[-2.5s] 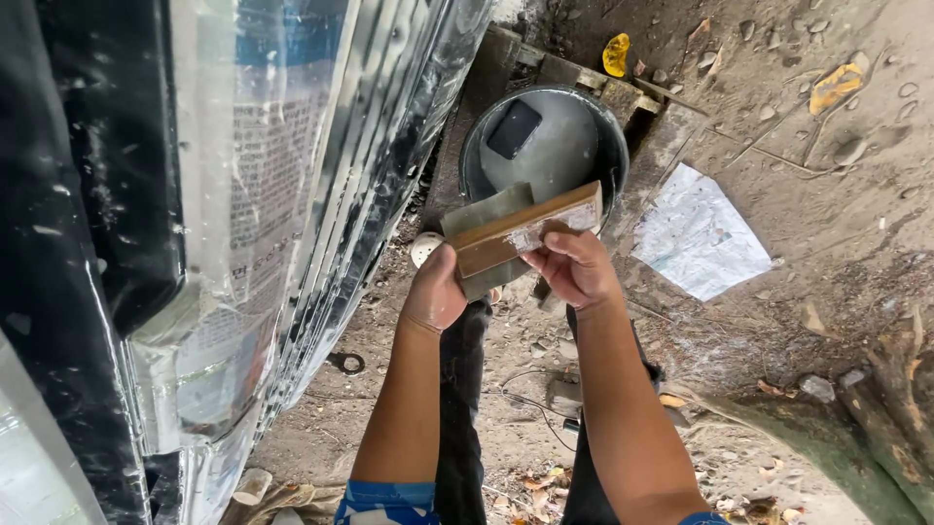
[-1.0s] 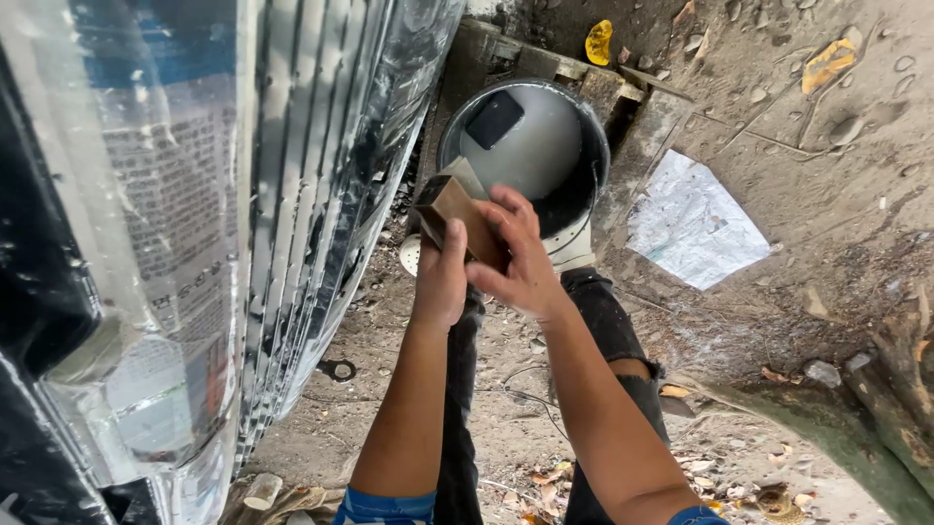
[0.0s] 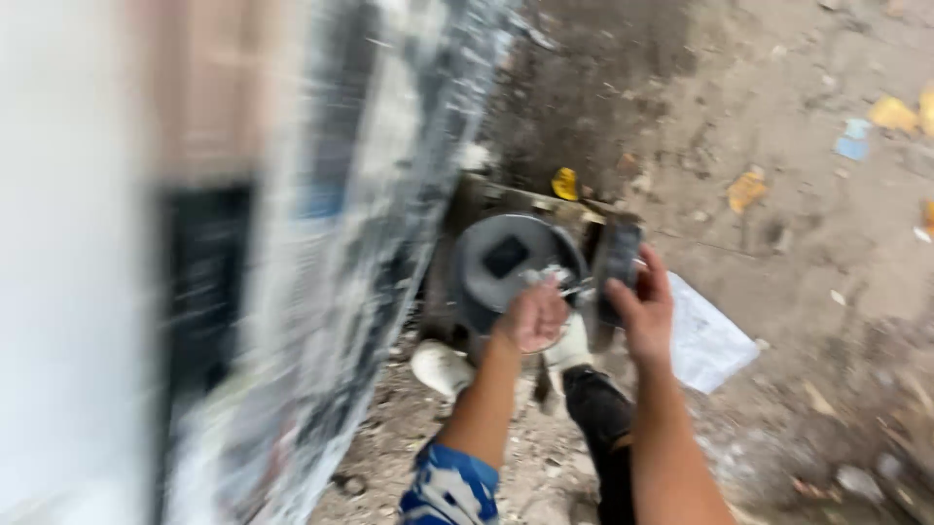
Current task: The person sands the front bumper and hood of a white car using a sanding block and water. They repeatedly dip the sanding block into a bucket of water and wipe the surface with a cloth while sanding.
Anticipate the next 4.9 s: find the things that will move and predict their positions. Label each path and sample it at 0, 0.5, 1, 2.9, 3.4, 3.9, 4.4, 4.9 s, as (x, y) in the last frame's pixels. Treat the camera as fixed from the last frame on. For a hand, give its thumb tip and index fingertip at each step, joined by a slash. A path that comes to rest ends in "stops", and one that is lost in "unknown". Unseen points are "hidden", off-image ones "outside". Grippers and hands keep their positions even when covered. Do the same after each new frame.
brown sanding block wrapped with sandpaper: (620, 271) (578, 239) outside hidden outside hidden hidden hidden
left hand: (553, 283)/(548, 307) (604, 484)/(592, 484) outside unknown
right hand: (609, 288)/(634, 250) (652, 239)/(622, 210) unknown

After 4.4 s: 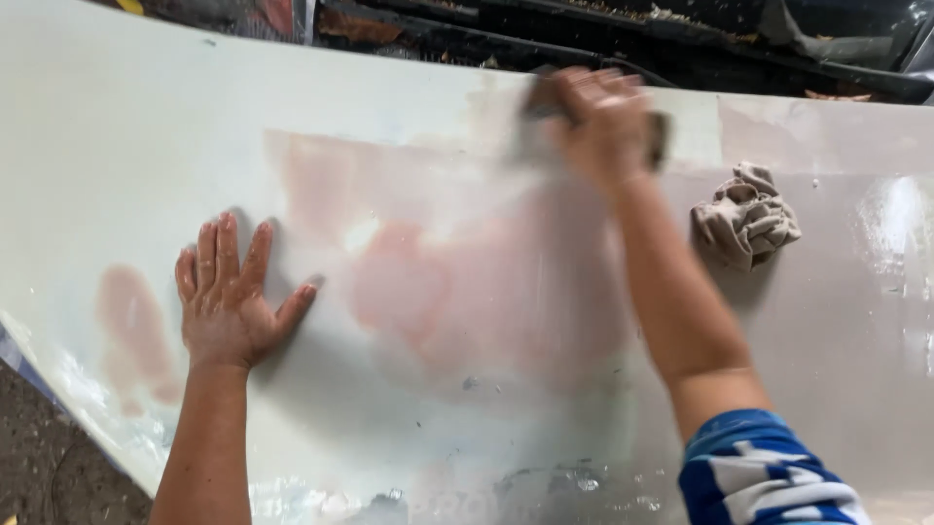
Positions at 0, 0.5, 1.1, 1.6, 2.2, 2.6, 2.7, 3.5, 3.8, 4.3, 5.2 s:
left hand: (310, 286)/(264, 223) (314, 288)/(269, 226) (309, 288)/(268, 225) (314, 280)/(264, 218) (317, 283)/(270, 222) (316, 283)/(267, 221) (313, 283)/(265, 221) (303, 286)/(256, 225) (296, 287)/(255, 227) (294, 284)/(253, 226) (278, 297)/(247, 230)
right hand: (555, 129)/(565, 83) (486, 154)/(495, 100) (505, 150)/(512, 98) (572, 107)/(578, 58) (513, 117)/(544, 82) (539, 104)/(571, 75) (488, 118)/(519, 79) (562, 90)/(599, 66) (525, 113)/(560, 70) (545, 161)/(564, 123) (520, 169)/(544, 123)

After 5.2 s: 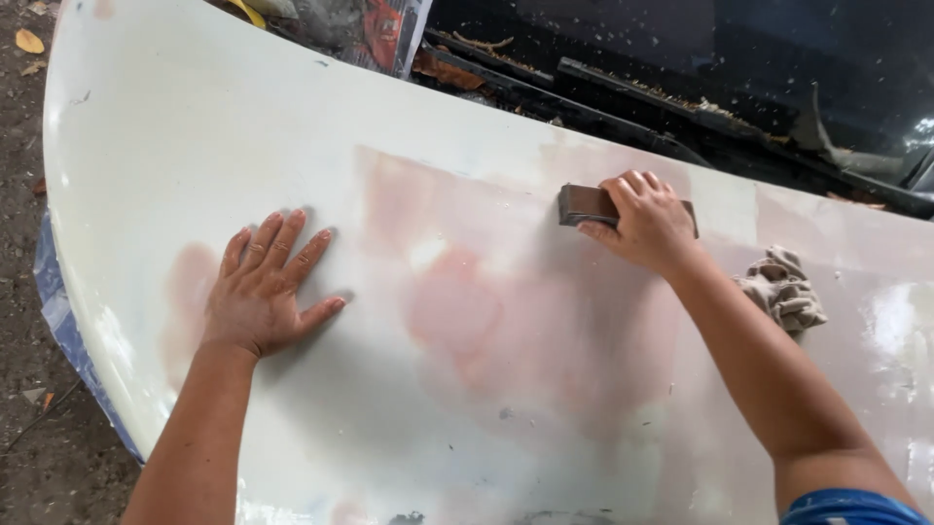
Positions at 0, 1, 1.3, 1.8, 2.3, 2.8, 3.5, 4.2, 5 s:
left hand: (341, 299)/(326, 232) (344, 298)/(327, 233) (341, 299)/(325, 231) (343, 297)/(328, 230) (341, 292)/(324, 224) (330, 296)/(308, 227) (415, 238)/(380, 173) (422, 230)/(388, 171) (424, 226)/(389, 164)
right hand: (579, 219)/(606, 182) (536, 153)/(571, 131) (554, 194)/(581, 161) (542, 164)/(574, 137) (554, 142)/(590, 123) (546, 171)/(586, 143) (553, 188)/(586, 165) (556, 219)/(587, 183) (537, 197)/(573, 169)

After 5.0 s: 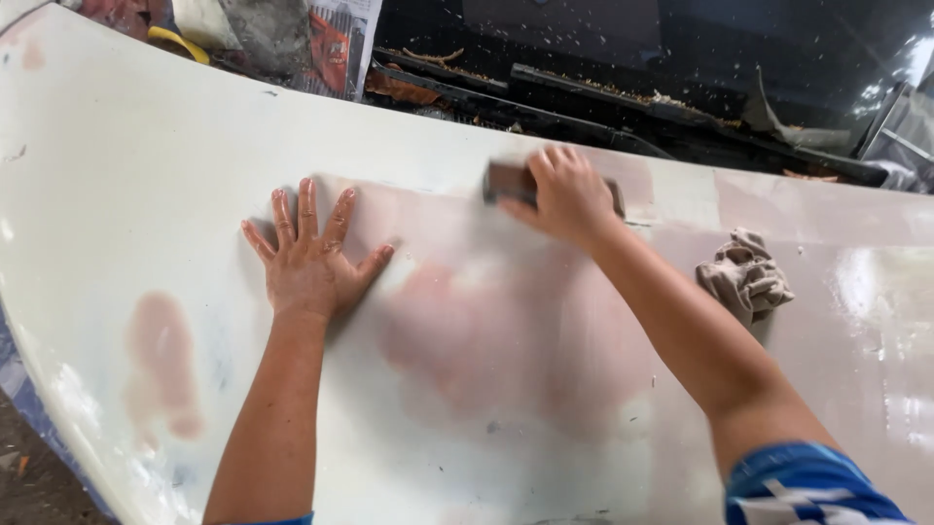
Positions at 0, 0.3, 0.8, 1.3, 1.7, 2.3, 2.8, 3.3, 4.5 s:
right hand: (503, 205)/(536, 174) (491, 151)/(529, 122) (521, 195)/(561, 169) (555, 221)/(589, 187) (560, 210)/(596, 180) (564, 203)/(601, 174) (546, 170)/(587, 140) (537, 147)/(581, 122) (550, 175)/(587, 144)

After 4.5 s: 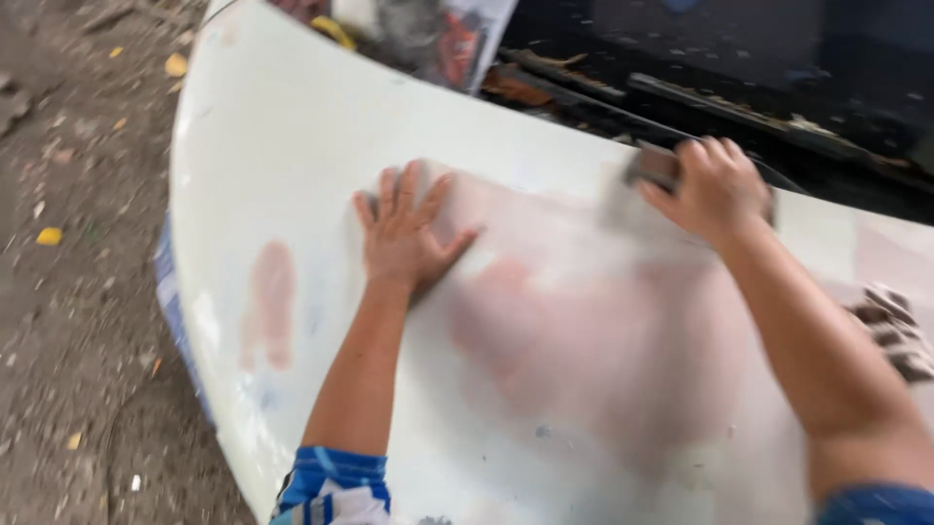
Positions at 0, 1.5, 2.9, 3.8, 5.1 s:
right hand: (641, 192)/(689, 165) (679, 255)/(727, 228) (681, 229)/(733, 202) (658, 203)/(706, 179) (633, 201)/(680, 179)

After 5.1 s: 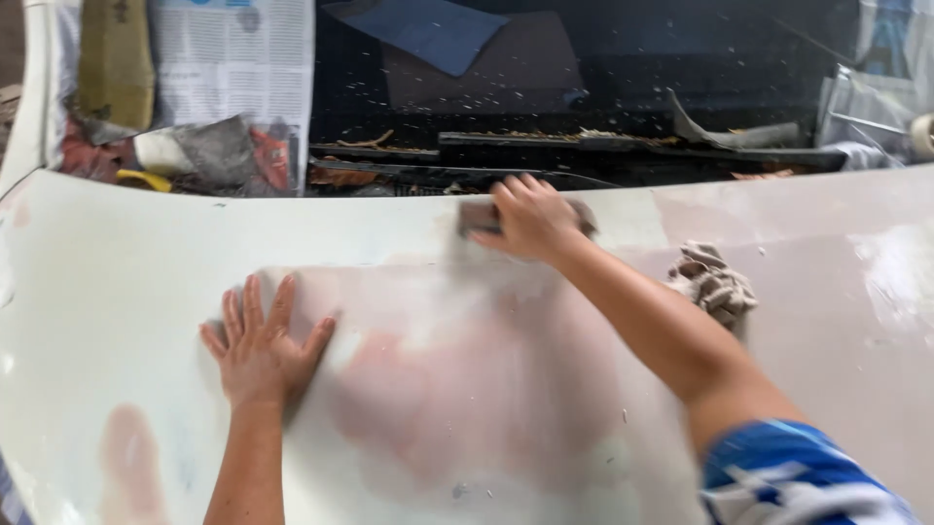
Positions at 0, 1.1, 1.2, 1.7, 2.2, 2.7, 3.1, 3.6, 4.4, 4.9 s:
right hand: (473, 240)/(506, 208) (490, 265)/(520, 228) (497, 282)/(525, 242) (457, 258)/(487, 226) (429, 215)/(466, 188) (420, 208)/(461, 173) (421, 212)/(463, 186) (447, 245)/(481, 210) (478, 212)/(517, 184) (509, 257)/(536, 221)

